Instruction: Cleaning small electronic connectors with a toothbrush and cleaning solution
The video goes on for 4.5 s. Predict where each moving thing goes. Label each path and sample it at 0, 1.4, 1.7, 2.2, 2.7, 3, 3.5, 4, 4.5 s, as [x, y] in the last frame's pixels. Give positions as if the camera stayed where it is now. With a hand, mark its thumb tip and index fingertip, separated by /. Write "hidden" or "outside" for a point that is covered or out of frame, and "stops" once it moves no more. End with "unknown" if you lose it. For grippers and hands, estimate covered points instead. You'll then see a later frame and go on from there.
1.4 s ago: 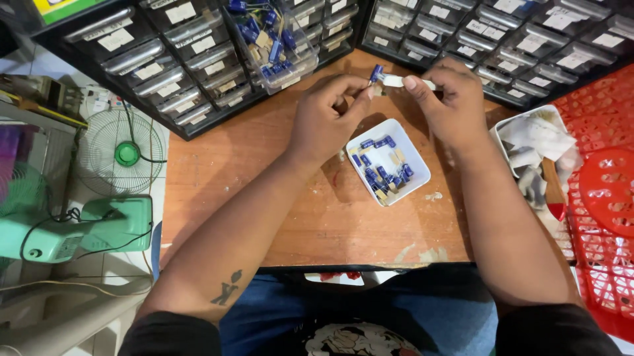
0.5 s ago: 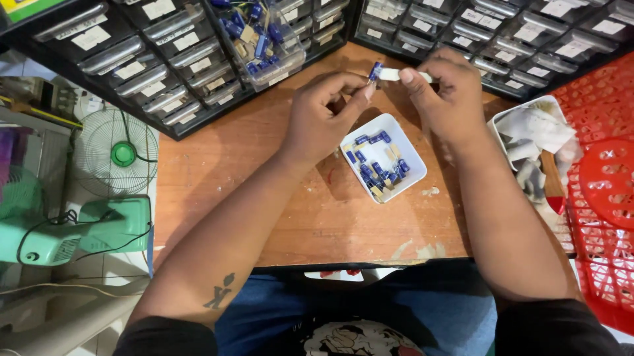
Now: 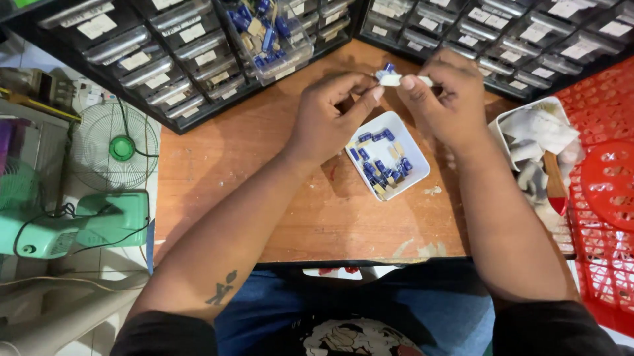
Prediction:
white toothbrush: [410, 81] [416, 77] [415, 79] [402, 84] [419, 74] [426, 68] [408, 78] [421, 74] [409, 79]
small blue capacitor: [387, 70] [387, 70] [390, 71] [383, 70] [386, 70] [385, 70] [389, 69] [386, 68] [400, 89]
left hand: [380, 91]/[381, 90] [382, 92]/[384, 82] [384, 93]/[385, 87] [378, 97]/[382, 79] [384, 91]/[386, 84] [381, 89]/[384, 84] [384, 91]/[388, 85] [382, 86]/[385, 85] [394, 103]/[395, 97]
right hand: [405, 76]/[416, 85] [410, 75]/[427, 69] [409, 78]/[428, 72] [396, 79]/[411, 80] [414, 70]/[429, 68] [422, 64]/[436, 67] [403, 72]/[420, 76] [417, 70]/[431, 71] [406, 75]/[415, 77]

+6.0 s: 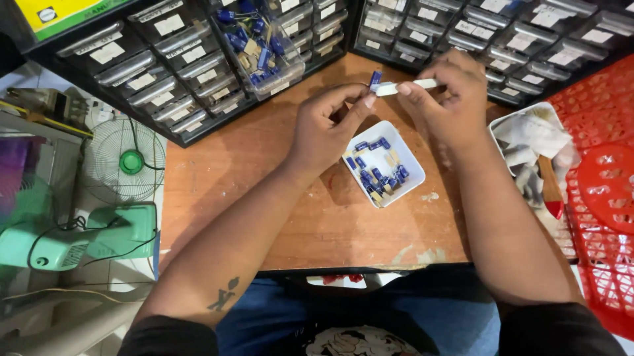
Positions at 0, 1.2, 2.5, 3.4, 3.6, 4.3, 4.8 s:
white toothbrush: [406, 87] [407, 86] [400, 100] [400, 96] [404, 92] [401, 92] [407, 83]
small blue capacitor: [375, 80] [375, 82] [381, 106] [375, 99] [381, 100] [377, 98] [387, 99]
left hand: [372, 99]/[376, 94] [372, 102]/[374, 94] [358, 103]/[371, 98] [369, 100]/[370, 93] [373, 103]/[375, 98] [365, 98]/[366, 91] [361, 105]/[375, 98]
right hand: [400, 82]/[417, 82] [403, 83]/[416, 87] [405, 87]/[417, 125] [405, 86]/[420, 126] [408, 80]/[419, 121] [407, 81]/[419, 124] [413, 72]/[426, 118]

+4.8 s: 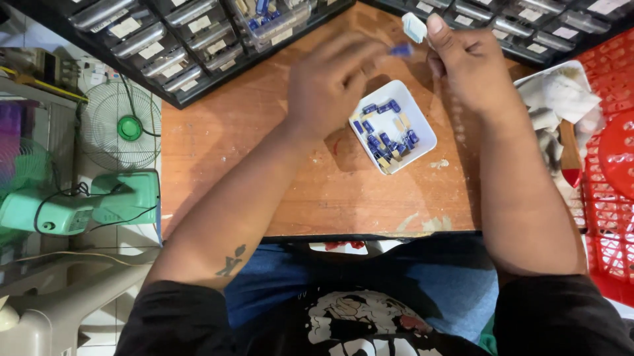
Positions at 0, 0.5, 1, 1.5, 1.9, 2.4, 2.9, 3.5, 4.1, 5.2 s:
white toothbrush: [422, 34] [407, 47] [399, 38] [408, 28] [405, 33] [415, 26] [410, 33] [423, 24] [414, 37] [423, 36]
small blue capacitor: [399, 50] [402, 55] [382, 22] [378, 33] [380, 15] [376, 24] [382, 16] [381, 23] [395, 23] [384, 37]
left hand: [370, 58]/[387, 49] [387, 60]/[385, 50] [369, 46]/[371, 42] [377, 46]/[382, 41] [373, 43]/[375, 39] [374, 43]/[376, 41] [371, 42]/[373, 33] [372, 42]/[379, 41] [379, 49]/[383, 42] [376, 50]/[382, 42]
right hand: [431, 20]/[441, 75] [415, 37]/[428, 88] [401, 38]/[404, 41] [411, 29]/[416, 32] [405, 38]/[408, 37] [415, 28]/[424, 25] [408, 35]/[417, 27] [424, 24]/[430, 27] [414, 36]/[424, 34] [423, 38]/[434, 41]

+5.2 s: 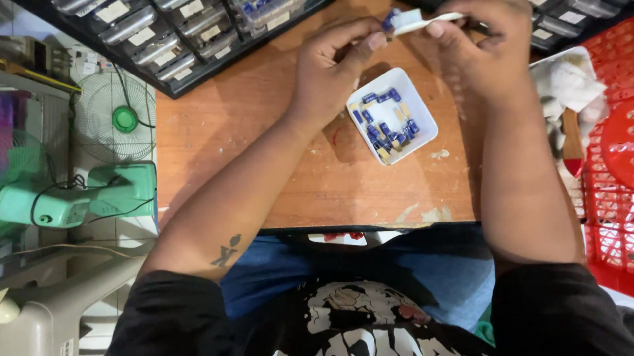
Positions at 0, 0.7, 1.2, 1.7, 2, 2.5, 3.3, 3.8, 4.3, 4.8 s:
white toothbrush: [428, 22] [418, 31] [438, 9] outside [436, 30] outside [445, 39] [442, 34] [444, 29] [433, 81]
small blue capacitor: [388, 23] [393, 18] [386, 17] [389, 14] [406, 36] hidden hidden hidden hidden hidden
small blue capacitor: hidden hidden hidden hidden hidden hidden hidden hidden [401, 110] [392, 51]
small white square tub of capacitors: [392, 117] [392, 117] [392, 117] [392, 117] [392, 117] [392, 117] [392, 117] [396, 122] [387, 129] [384, 129]
left hand: [380, 36]/[386, 27] [378, 35]/[386, 24] [377, 30]/[383, 23] [377, 29]/[381, 23] [397, 51]/[400, 37] [378, 36]/[367, 56] [388, 107]/[374, 95] [387, 129]/[378, 121] [400, 106]/[394, 104] [385, 56]/[384, 48]
right hand: [429, 23]/[439, 27] [418, 30]/[432, 29] [439, 9]/[449, 16] [447, 15]/outside [420, 32]/[427, 17] outside [431, 13]/[437, 18] [438, 8]/[436, 17] [432, 7]/[433, 15] [388, 62]/[392, 41]

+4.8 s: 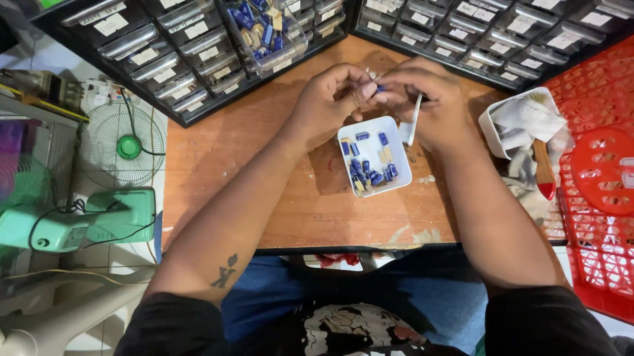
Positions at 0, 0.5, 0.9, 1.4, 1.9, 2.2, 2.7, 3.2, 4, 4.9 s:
white toothbrush: [415, 115] [424, 91] [420, 74] [394, 63] [424, 74] [438, 73] [450, 63] [429, 64] [395, 58] [394, 60]
small blue capacitor: [379, 89] [388, 74] [380, 61] [368, 47] [389, 69] [389, 78] [391, 76] [384, 75] [358, 44] [364, 49]
left hand: [373, 94]/[373, 86] [371, 95]/[376, 86] [360, 85]/[366, 73] [356, 72]/[359, 63] [370, 92]/[375, 80] [378, 96]/[380, 89] [376, 95]/[381, 89] [373, 94]/[376, 90] [348, 66]/[357, 65] [354, 70]/[365, 66]
right hand: [376, 98]/[379, 81] [390, 78]/[391, 67] [389, 76]/[402, 55] [400, 64]/[408, 73] [391, 74]/[393, 60] [394, 73]/[395, 70] [397, 74]/[392, 71] [388, 72]/[381, 67] [401, 59]/[401, 76] [397, 61]/[398, 80]

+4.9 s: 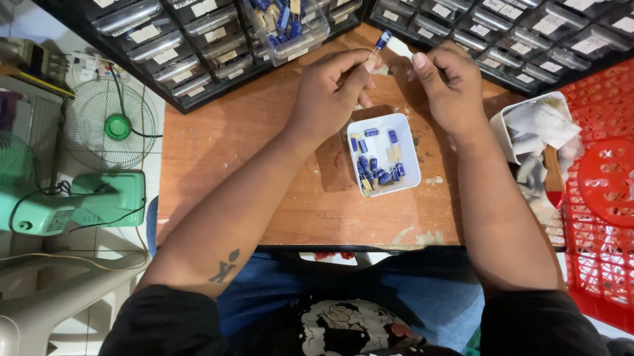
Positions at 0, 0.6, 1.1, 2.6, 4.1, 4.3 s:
white toothbrush: [410, 55] [410, 57] [411, 58] [410, 61] [398, 65] [408, 61]
small blue capacitor: [382, 42] [381, 46] [387, 43] [391, 42] [391, 48] [402, 50]
left hand: [370, 63]/[381, 61] [370, 66]/[378, 70] [373, 66]/[384, 68] [375, 67]/[387, 70] [380, 75]/[384, 83] [384, 83]/[389, 72]

